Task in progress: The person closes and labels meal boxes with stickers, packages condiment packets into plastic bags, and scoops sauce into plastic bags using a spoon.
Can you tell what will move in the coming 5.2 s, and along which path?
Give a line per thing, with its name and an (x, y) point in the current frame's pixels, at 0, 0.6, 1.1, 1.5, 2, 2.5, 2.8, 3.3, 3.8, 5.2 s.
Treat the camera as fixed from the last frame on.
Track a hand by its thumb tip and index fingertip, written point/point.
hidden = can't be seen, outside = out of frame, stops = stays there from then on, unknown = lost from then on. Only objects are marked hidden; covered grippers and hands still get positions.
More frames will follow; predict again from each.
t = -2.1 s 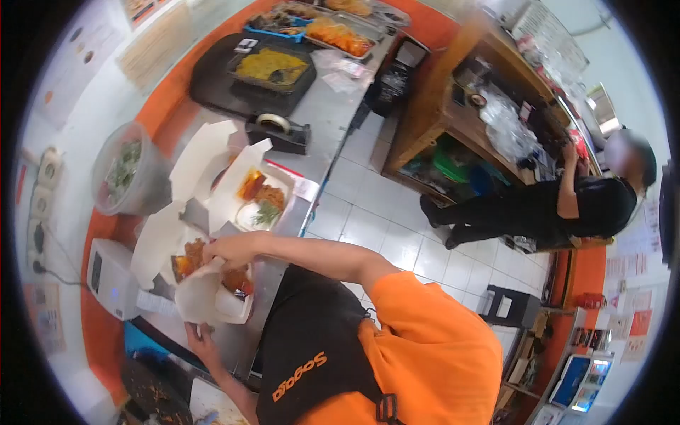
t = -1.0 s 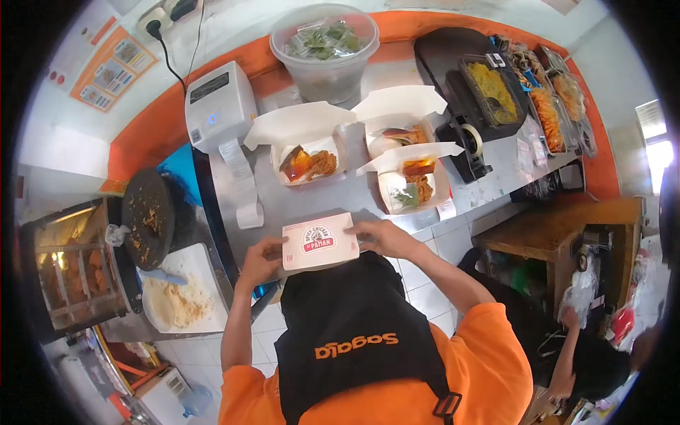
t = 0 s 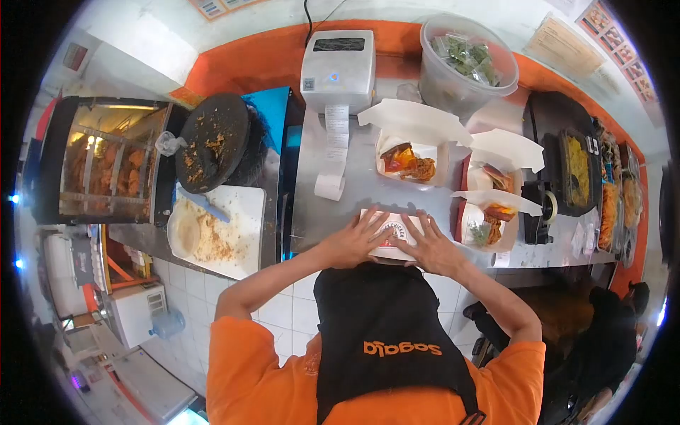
white and red meal box: (411, 153) (407, 158) (396, 171) (399, 169) (394, 174) (387, 177) (384, 180) (384, 181) (384, 177) (365, 161)
left hand: (372, 256)/(388, 226) (376, 171)/(370, 160) (354, 163)/(353, 139) (388, 135)/(376, 126) (358, 181)/(365, 169) (347, 189)/(358, 165) (345, 189)/(355, 174) (348, 196)/(359, 173) (367, 204)/(381, 156) (330, 139)/(327, 132)
right hand: (409, 262)/(391, 236) (417, 201)/(417, 191) (442, 164)/(432, 137) (430, 149)/(439, 147) (430, 197)/(421, 180) (427, 193)/(418, 165) (426, 202)/(415, 173) (427, 202)/(420, 175) (400, 205)/(390, 155) (378, 178)/(367, 163)

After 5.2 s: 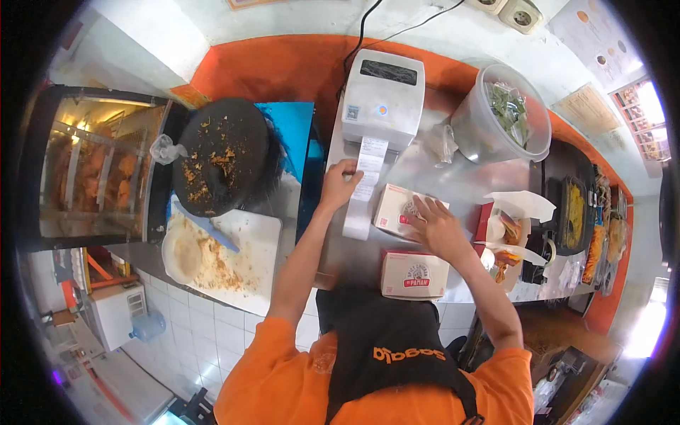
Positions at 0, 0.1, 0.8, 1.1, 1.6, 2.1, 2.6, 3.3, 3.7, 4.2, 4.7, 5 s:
white and red meal box: (409, 214) (409, 213) (409, 213) (409, 213) (421, 204) (427, 196) stops
small white sticker: hidden hidden (366, 163) (437, 174) (479, 229) (443, 215) (438, 212) stops
left hand: (360, 174)/(356, 164) (359, 176)/(358, 168) (361, 178)/(362, 168) (371, 231)/(391, 206) (408, 227)/(417, 221) (423, 223)/(428, 214) (429, 223)/(430, 206) (424, 222)/(429, 215) (423, 222)/(427, 217) stops
right hand: (416, 230)/(408, 213) (397, 204)/(395, 192) (373, 161)/(378, 161) (444, 182)/(444, 181) (480, 247)/(480, 239) (445, 222)/(441, 221) (439, 217)/(435, 218) (448, 209)/(445, 214) (446, 213)/(449, 214) stops

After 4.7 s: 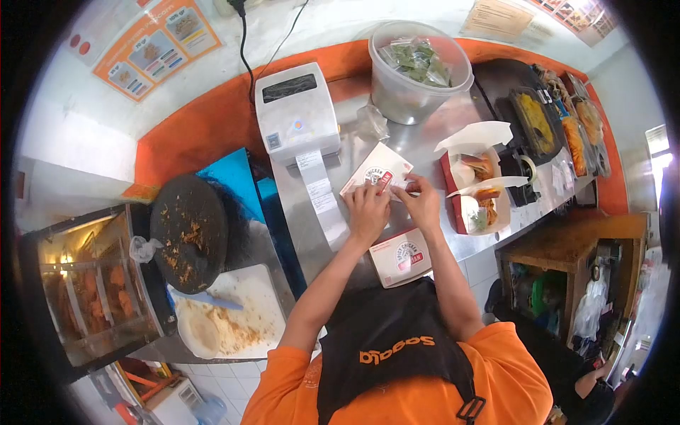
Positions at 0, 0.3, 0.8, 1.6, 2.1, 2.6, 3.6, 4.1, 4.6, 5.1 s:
white and red meal box: (402, 257) (402, 257) (402, 257) (402, 257) (402, 257) (402, 257) (402, 257) (416, 243) stops
small white sticker: hidden hidden hidden hidden hidden hidden (396, 169) (445, 267) (422, 267) (426, 267)
left hand: (386, 205)/(386, 197) (387, 204)/(386, 200) (387, 204)/(386, 199) (386, 203)/(385, 198) (387, 206)/(382, 192) (314, 182)/(303, 171) (365, 242)/(358, 221) (422, 270)/(424, 261) (417, 272)/(422, 265) (414, 275)/(412, 276)
right hand: (397, 188)/(404, 184) (396, 186)/(402, 182) (399, 182)/(404, 181) (400, 187)/(399, 182) (399, 190)/(393, 174) (322, 174)/(323, 168) (406, 175)/(403, 167) (450, 270)/(451, 263) (429, 264)/(431, 261) (433, 276)/(430, 270)

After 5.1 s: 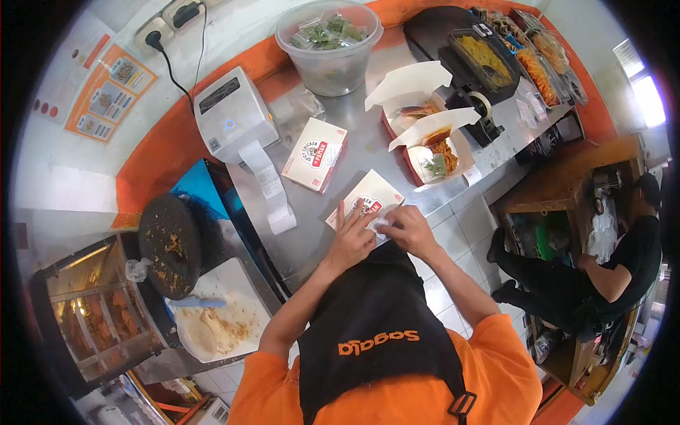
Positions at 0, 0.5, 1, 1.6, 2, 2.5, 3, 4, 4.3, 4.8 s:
white and red meal box: (436, 153) (436, 153) (436, 153) (439, 155) (436, 166) (440, 169) (446, 163) (441, 166) stops
left hand: (371, 236)/(367, 237) (374, 235)/(366, 237) (382, 179)/(376, 159) (419, 136)/(407, 128) (417, 186)/(420, 173) (419, 190)/(417, 171) (452, 184)/(440, 141) (395, 102)/(375, 75) (386, 103)/(376, 85) (387, 104)/(384, 90)
right hand: (391, 234)/(383, 227) (386, 224)/(385, 217) (492, 121)/(493, 105) (450, 122)/(453, 114) (480, 151)/(467, 144) (480, 152)/(465, 138) (472, 162)/(454, 140) (456, 79)/(446, 61) (438, 90)/(426, 79) (440, 80)/(431, 76)

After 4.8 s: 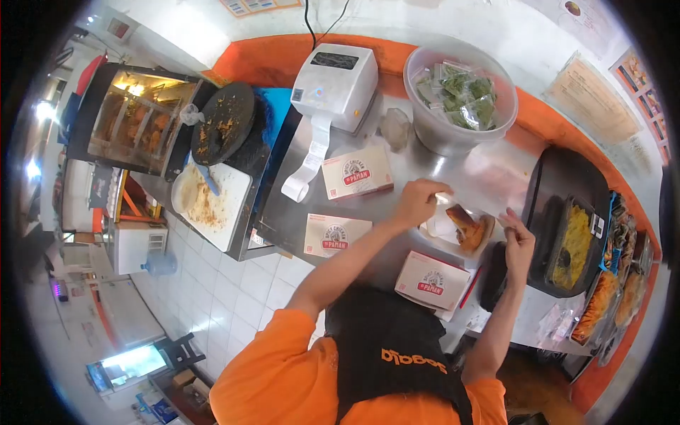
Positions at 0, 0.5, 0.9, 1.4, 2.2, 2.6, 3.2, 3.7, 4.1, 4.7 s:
white and red meal box: (458, 223) (450, 226) (447, 227) (441, 229) (449, 218) (439, 215) (442, 214) (442, 214) (442, 214) (450, 210)
small white sticker: hidden hidden hidden hidden hidden hidden hidden (293, 141) (392, 132) (463, 251)
left hand: (437, 200)/(449, 188) (414, 224)/(426, 203) (411, 229)/(421, 211) (399, 224)/(415, 213) (427, 236)/(445, 203) (406, 203)/(399, 162) (295, 155)/(298, 149) (297, 154)/(302, 142) (295, 164)/(283, 140) (438, 235)/(449, 226)
right hand: (506, 228)/(504, 216) (477, 250)/(476, 221) (476, 247)/(473, 221) (475, 260)/(475, 241) (451, 244)/(446, 210) (442, 247)/(448, 209) (296, 151)/(295, 143) (298, 140)/(299, 137) (399, 142)/(399, 140) (465, 254)/(467, 254)

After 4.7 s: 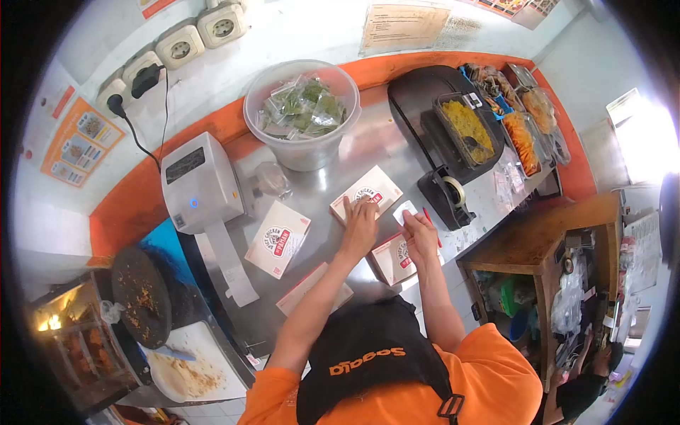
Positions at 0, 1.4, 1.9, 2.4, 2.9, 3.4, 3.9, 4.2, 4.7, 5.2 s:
small white sticker: hidden hidden hidden hidden (343, 171) (446, 227) (424, 269) (418, 267) (424, 264) hidden
left hand: (376, 222)/(378, 208) (325, 231)/(316, 219) (239, 291)/(227, 278) (234, 289)/(222, 279) (227, 306)/(207, 296) (412, 279)/(416, 260) (413, 274)/(418, 260) (409, 276)/(412, 271) (414, 277)/(414, 275) (412, 271)/(408, 237)
right hand: (407, 213)/(408, 212) (396, 190)/(396, 186) (231, 280)/(223, 273) (220, 285)/(220, 278) (355, 179)/(348, 177) (452, 235)/(449, 234) (427, 271)/(423, 274) (422, 272)/(431, 270) (430, 267)/(429, 262) (445, 247)/(447, 239)

